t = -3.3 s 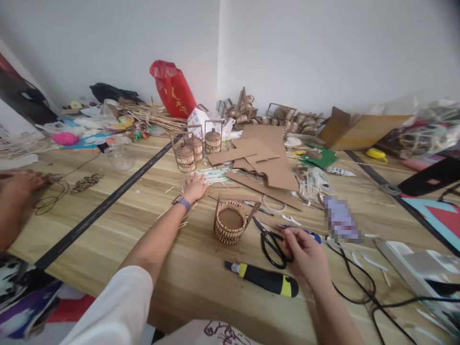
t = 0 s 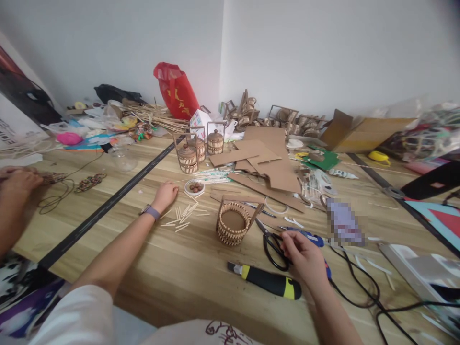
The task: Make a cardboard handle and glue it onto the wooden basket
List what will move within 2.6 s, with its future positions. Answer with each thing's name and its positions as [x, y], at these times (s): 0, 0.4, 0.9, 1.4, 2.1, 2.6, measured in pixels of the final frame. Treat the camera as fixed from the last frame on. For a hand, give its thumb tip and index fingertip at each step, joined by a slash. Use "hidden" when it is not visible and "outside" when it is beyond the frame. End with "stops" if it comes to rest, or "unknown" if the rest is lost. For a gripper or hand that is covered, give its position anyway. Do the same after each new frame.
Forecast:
left hand: [177, 188]/[181, 192] [193, 196]/[197, 196] [202, 200]/[205, 197] [202, 196]/[207, 196] [200, 203]/[200, 207] [197, 227]/[194, 206]

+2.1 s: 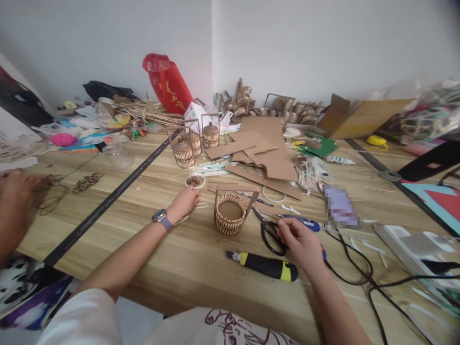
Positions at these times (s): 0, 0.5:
left hand: [198, 196]/[198, 200] [196, 219]/[193, 200]

